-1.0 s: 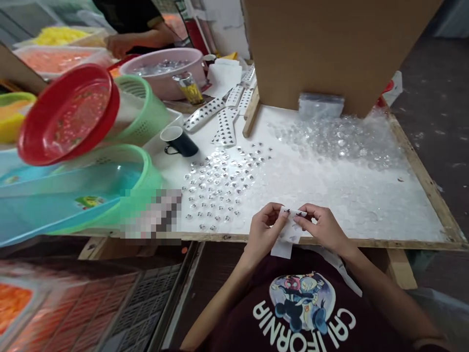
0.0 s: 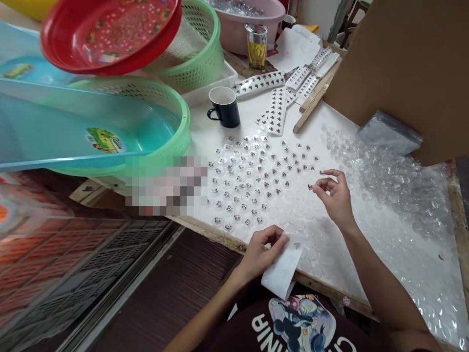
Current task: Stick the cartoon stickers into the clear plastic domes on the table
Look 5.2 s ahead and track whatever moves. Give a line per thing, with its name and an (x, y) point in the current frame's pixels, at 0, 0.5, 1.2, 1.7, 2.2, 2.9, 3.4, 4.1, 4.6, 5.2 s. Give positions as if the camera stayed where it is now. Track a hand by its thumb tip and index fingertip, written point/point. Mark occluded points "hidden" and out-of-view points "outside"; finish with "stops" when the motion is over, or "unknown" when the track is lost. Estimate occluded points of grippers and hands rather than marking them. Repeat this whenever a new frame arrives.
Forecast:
white cartoon sticker sheet: (283, 268) (281, 266) (280, 267) (281, 263) (251, 263) (250, 299) (256, 292) (254, 282) stops
left hand: (289, 237)/(282, 247) (285, 237)/(279, 247) (284, 238)/(279, 247) (286, 238)/(280, 247) (263, 240)/(264, 235) (270, 246)/(267, 250) (270, 238)/(267, 249) (268, 247)/(265, 255) stops
right hand: (314, 187)/(324, 175) (296, 174)/(302, 162) (294, 183)/(295, 185) (290, 194)/(288, 191) (284, 217)/(281, 212) (274, 247)/(275, 252) (279, 235)/(280, 219) (276, 211)/(277, 199) (277, 207)/(273, 196) (283, 198)/(285, 201)

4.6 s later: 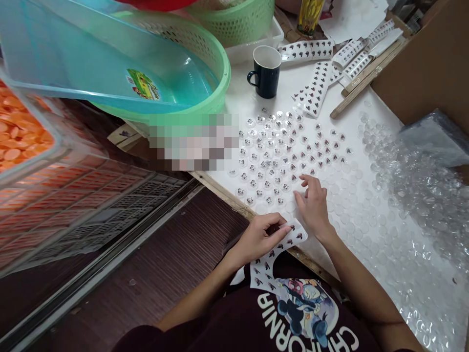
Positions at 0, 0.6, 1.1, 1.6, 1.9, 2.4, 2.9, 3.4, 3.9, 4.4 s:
white cartoon sticker sheet: (270, 256) (269, 256) (269, 256) (270, 254) (272, 253) (277, 255) stops
left hand: (290, 227)/(285, 235) (290, 226)/(285, 234) (290, 227)/(285, 234) (289, 223)/(284, 231) (283, 215)/(276, 226) (289, 215)/(286, 223) stops
right hand: (300, 191)/(298, 179) (308, 183)/(308, 187) (304, 185)/(303, 187) (305, 183)/(305, 179) (295, 214)/(297, 208) (301, 220)/(299, 218) (295, 212)/(300, 195) (334, 175)/(346, 164) (323, 172)/(329, 160) (339, 163)/(339, 165)

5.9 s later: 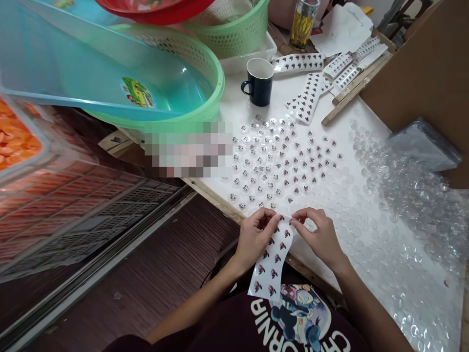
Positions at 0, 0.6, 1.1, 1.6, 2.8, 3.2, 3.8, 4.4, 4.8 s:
white cartoon sticker sheet: (272, 260) (274, 257) (286, 246) (286, 245) (286, 244) (286, 244) (287, 242) (279, 247) (279, 245)
right hand: (293, 221)/(292, 222) (286, 213)/(291, 197) (340, 169)/(355, 160) (330, 168)/(339, 156) (348, 166)/(350, 167) (340, 169)/(342, 172) (341, 171)/(340, 174) (294, 219)/(294, 219) (298, 210)/(300, 200)

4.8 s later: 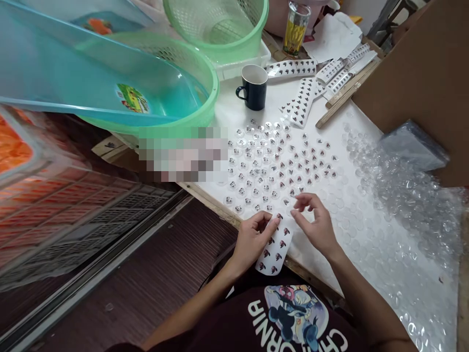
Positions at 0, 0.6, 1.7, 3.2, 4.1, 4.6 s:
white cartoon sticker sheet: (276, 246) (277, 241) (281, 237) (281, 237) (274, 248) (276, 248)
right hand: (293, 212)/(295, 202) (283, 214)/(291, 198) (346, 166)/(354, 159) (299, 214)/(300, 206) (291, 214)/(295, 199) (336, 184)/(350, 175)

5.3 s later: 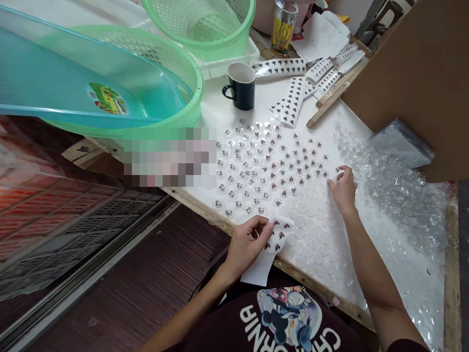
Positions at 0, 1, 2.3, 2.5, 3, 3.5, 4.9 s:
white cartoon sticker sheet: (267, 250) (268, 251) (263, 259) stops
right hand: (330, 180)/(337, 169) (316, 178)/(318, 181) (285, 215)/(286, 206) (279, 215)/(285, 199) (280, 219)/(289, 202) (326, 185)/(337, 176) (318, 185)/(325, 174)

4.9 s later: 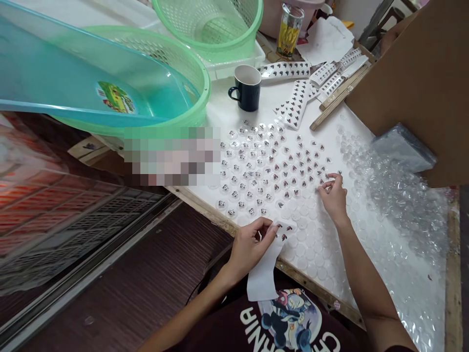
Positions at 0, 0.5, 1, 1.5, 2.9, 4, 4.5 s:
right hand: (320, 187)/(327, 177) (327, 178)/(328, 180) (314, 185)/(314, 190) (314, 186)/(315, 183) (290, 223)/(290, 219) (282, 220)/(288, 202) (311, 191)/(320, 180)

